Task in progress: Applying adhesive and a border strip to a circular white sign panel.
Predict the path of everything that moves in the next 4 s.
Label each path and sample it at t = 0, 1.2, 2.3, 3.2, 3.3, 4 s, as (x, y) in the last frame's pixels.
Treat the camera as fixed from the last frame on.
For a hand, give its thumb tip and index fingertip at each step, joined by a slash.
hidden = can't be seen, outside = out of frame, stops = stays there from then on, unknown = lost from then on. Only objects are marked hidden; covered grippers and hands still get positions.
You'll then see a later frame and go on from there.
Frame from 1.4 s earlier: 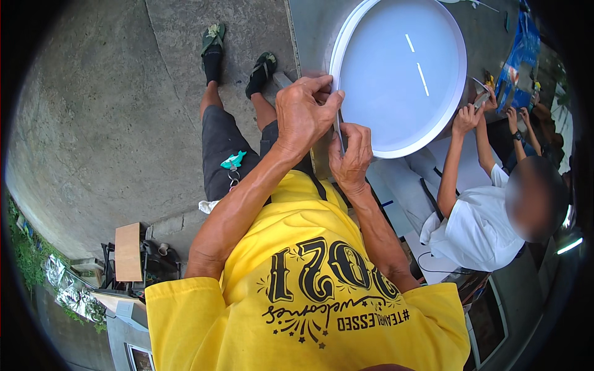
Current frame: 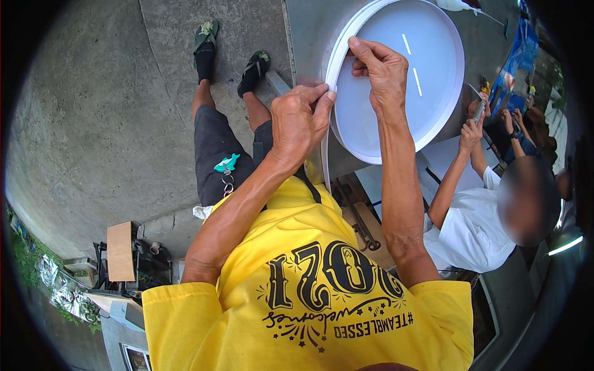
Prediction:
white border strip: (329, 83) (324, 83) (319, 83) (320, 80) (320, 81) (315, 72)
left hand: (333, 97)/(324, 87) (322, 88)/(312, 87) (319, 89)/(308, 92) (316, 85)/(309, 88) (317, 87)/(309, 89) (313, 83)/(317, 69)
right hand: (350, 40)/(349, 42) (342, 36)/(338, 42) (336, 40)/(333, 47) (337, 38)/(334, 44) (337, 38)/(334, 44) (326, 32)/(325, 38)

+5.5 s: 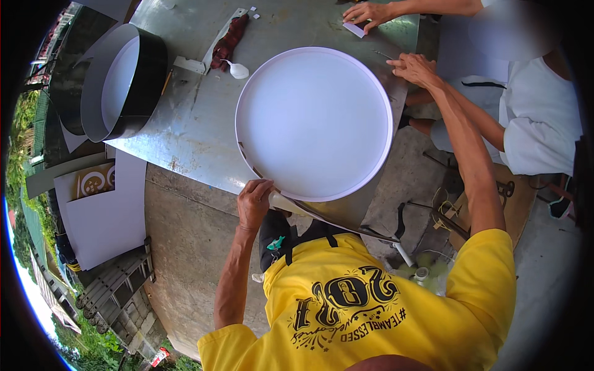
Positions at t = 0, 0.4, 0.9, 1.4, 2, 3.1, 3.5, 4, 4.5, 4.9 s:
round white sign panel: (314, 124) (313, 125) (305, 142) (291, 155) (282, 155) (274, 152) (273, 152) (274, 151) (279, 152) (287, 151)
white border strip: (278, 192) (280, 191) (280, 186) (287, 186) stops
metal utility knife: (386, 57) (407, 63) (360, 214) (347, 239) (371, 222) (288, 200) stops
left hand: (272, 186)/(272, 181) (269, 187)/(275, 181) (274, 181)/(278, 178) (279, 183)/(281, 177) (285, 187)/(285, 180) (287, 183)/(286, 176) (287, 184)/(286, 177) (287, 184)/(286, 178) (287, 184)/(288, 180) (285, 187)/(286, 183)
right hand: (399, 69)/(395, 61) (408, 73)/(411, 64) (344, 226)/(339, 217) (344, 240)/(348, 230) (376, 213)/(376, 213) (278, 205)/(282, 210) (278, 205)/(282, 209) (277, 205)/(282, 209) (274, 205)/(277, 212) (275, 209)/(278, 216)

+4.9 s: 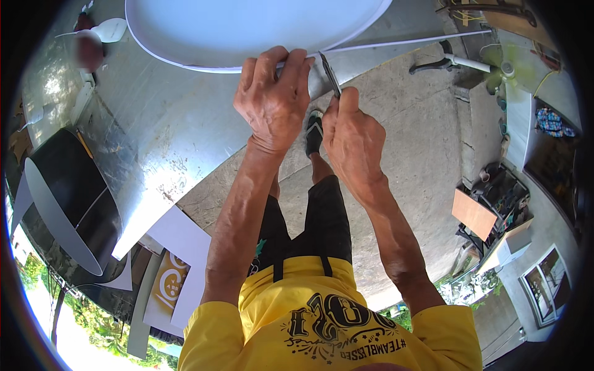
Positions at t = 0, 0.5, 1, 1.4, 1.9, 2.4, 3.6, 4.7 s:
round white sign panel: (255, 19) (258, 10) (261, 14) (261, 18) (263, 20) (264, 22) (274, 2) (278, 1)
white border strip: (314, 54) (313, 65) (316, 68) (317, 69) (318, 70) (319, 71) (237, 73) (231, 70)
metal utility knife: (331, 77) (339, 90) (343, 97) (343, 93) (342, 94) (344, 91) (417, 33) (375, 5)
left hand: (308, 62)/(302, 53) (305, 73)/(302, 61) (307, 80)/(304, 64) (307, 82)/(307, 65) (309, 83)/(306, 66) (309, 84)/(307, 66) (306, 71)/(297, 62) (300, 60)/(292, 53)
right hand: (329, 106)/(341, 109) (334, 115)/(345, 116) (327, 119)/(345, 116) (340, 119)/(349, 115) (338, 114)/(345, 109) (340, 110)/(348, 108) (400, 34)/(404, 18) (363, 15)/(367, 12)

